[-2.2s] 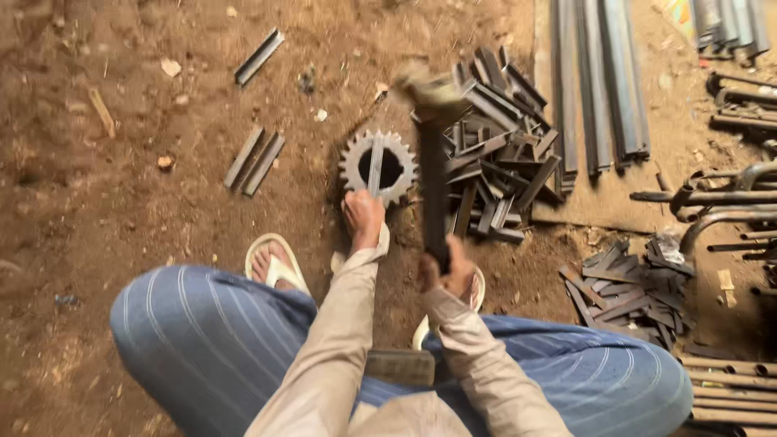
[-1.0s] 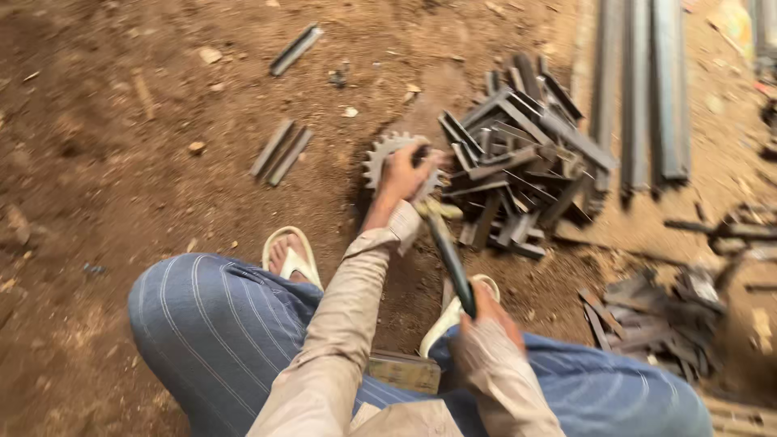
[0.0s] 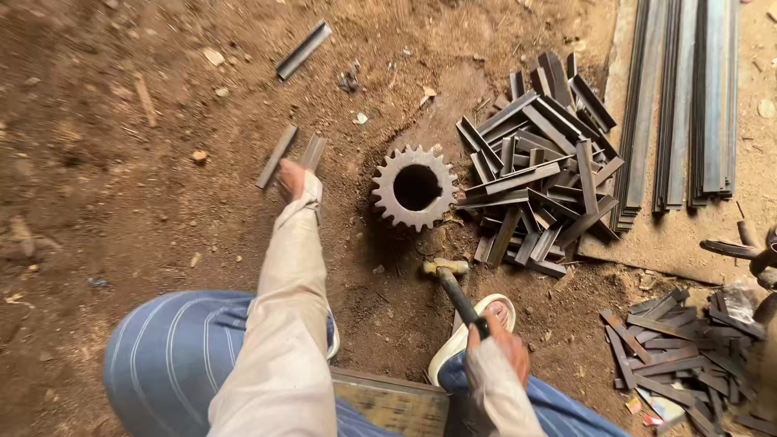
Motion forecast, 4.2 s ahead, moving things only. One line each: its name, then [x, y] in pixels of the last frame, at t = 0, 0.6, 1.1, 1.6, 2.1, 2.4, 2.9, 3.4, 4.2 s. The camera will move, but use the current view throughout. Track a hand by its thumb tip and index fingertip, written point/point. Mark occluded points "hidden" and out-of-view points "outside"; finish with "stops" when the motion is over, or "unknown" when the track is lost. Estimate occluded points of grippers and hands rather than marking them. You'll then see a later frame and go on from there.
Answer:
ball-peen hammer with dark handle: [459, 299] [461, 303] [446, 299] [564, 226] [473, 216] [572, 240] [469, 210] [416, 236] [442, 237]
short steel angle piece: [311, 159] [390, 223] [392, 225] [392, 224] [392, 223] [390, 220] [388, 220] [390, 219] [432, 152]
left hand: [301, 160]/[294, 164] [394, 245]/[377, 232] [388, 241]/[379, 231] [396, 241]/[384, 234] [400, 240]/[383, 239] [393, 237]/[382, 239] [392, 238]/[383, 239] [393, 239]/[385, 239] [383, 119]/[419, 136]
right hand: [474, 330]/[485, 320] [449, 281]/[471, 269] [452, 315]/[460, 313] [475, 286]/[468, 282] [449, 304]/[450, 301] [503, 298]/[474, 299] [446, 307]/[454, 305] [417, 303]/[426, 304] [430, 296]/[445, 295]

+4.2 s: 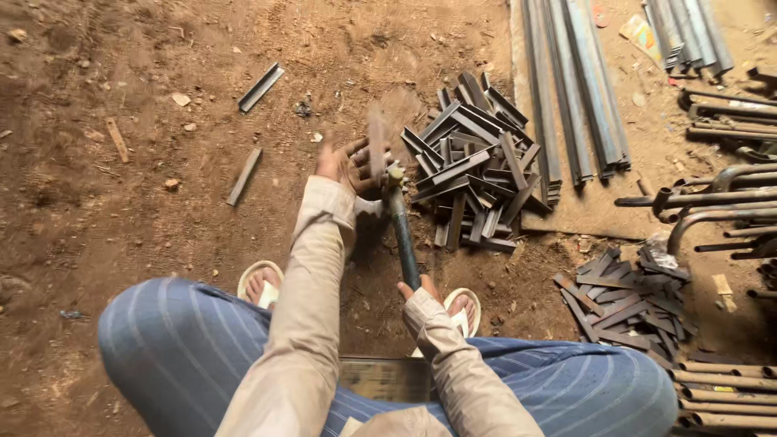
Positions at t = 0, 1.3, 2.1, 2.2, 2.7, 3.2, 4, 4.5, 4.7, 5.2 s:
ball-peen hammer with dark handle: [402, 227] [384, 221] [417, 207] [440, 170] [373, 230] [414, 228] [411, 231] [419, 236] [418, 237] [448, 246]
short steel angle piece: [376, 146] [357, 224] [349, 220] [349, 221] [353, 223] [376, 193] [375, 170] stops
left hand: [330, 123]/[365, 138] [362, 237]/[347, 241] [358, 235]/[350, 243] [359, 237]/[350, 244] [363, 234]/[355, 244] [376, 215]/[367, 211] [371, 171]/[377, 170] [375, 188]/[369, 182] [375, 211]/[368, 194] [373, 214]/[367, 198]
right hand: [400, 281]/[414, 281] [390, 274]/[395, 278] [412, 273]/[411, 279] [435, 260]/[430, 258] [392, 275]/[394, 279] [415, 277]/[413, 285] [416, 278]/[407, 287] [406, 280]/[413, 286] [403, 281]/[411, 284] [407, 274]/[413, 273]

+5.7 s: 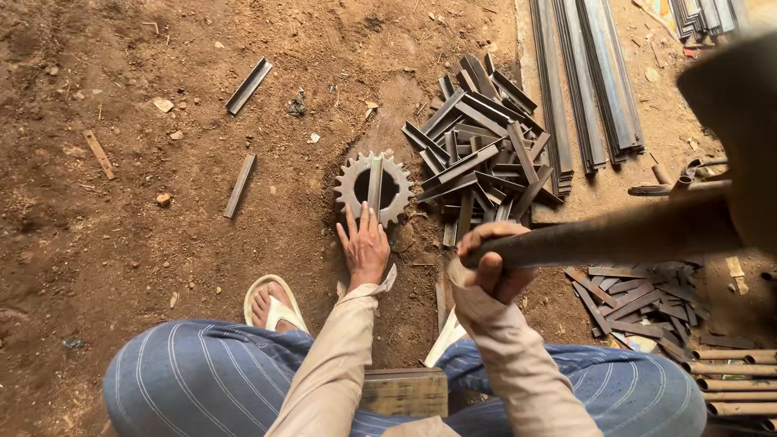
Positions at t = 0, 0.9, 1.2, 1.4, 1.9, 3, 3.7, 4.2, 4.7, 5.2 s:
ball-peen hammer with dark handle: [643, 228] [431, 218] [423, 251] [418, 254] [425, 275] [429, 268] [438, 262] [420, 282] [415, 286] [520, 192]
short steel angle piece: [374, 188] [368, 167] [370, 166] [372, 164] [499, 193] [455, 171] stops
short steel angle piece: [240, 186] [240, 186] [240, 186] [240, 186] [240, 186] [251, 186] [320, 275] [361, 253] [358, 241] [363, 237]
left hand: [379, 225]/[369, 207] [368, 172]/[378, 180] [371, 165]/[377, 174] [374, 167]/[376, 177] [388, 180]/[379, 173] [252, 210]/[248, 214] [295, 251]/[304, 259] [355, 259]/[337, 236] [360, 251]/[346, 252] [365, 250]/[353, 254]
right hand: [484, 254]/[484, 236] [423, 270]/[433, 278] [419, 297]/[432, 294] [425, 288]/[426, 290] [430, 289]/[440, 281] [428, 280]/[439, 273] [445, 221]/[458, 216] [413, 279]/[426, 269] [428, 305]/[430, 309] [473, 266]/[454, 267]

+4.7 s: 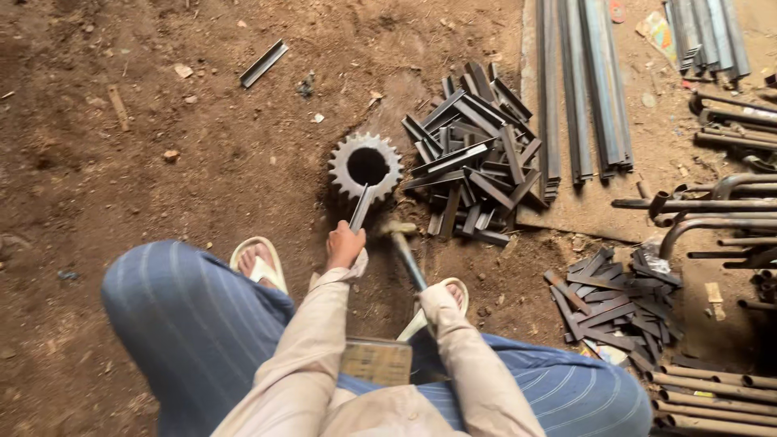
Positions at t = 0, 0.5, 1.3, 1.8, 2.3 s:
ball-peen hammer with dark handle: [408, 260] [506, 171] [532, 172] [424, 188] [389, 218]
right hand: [417, 278]/[419, 284] [458, 232]/[442, 233] [446, 231]/[442, 229] [417, 254]/[425, 260] [391, 262]/[397, 259]

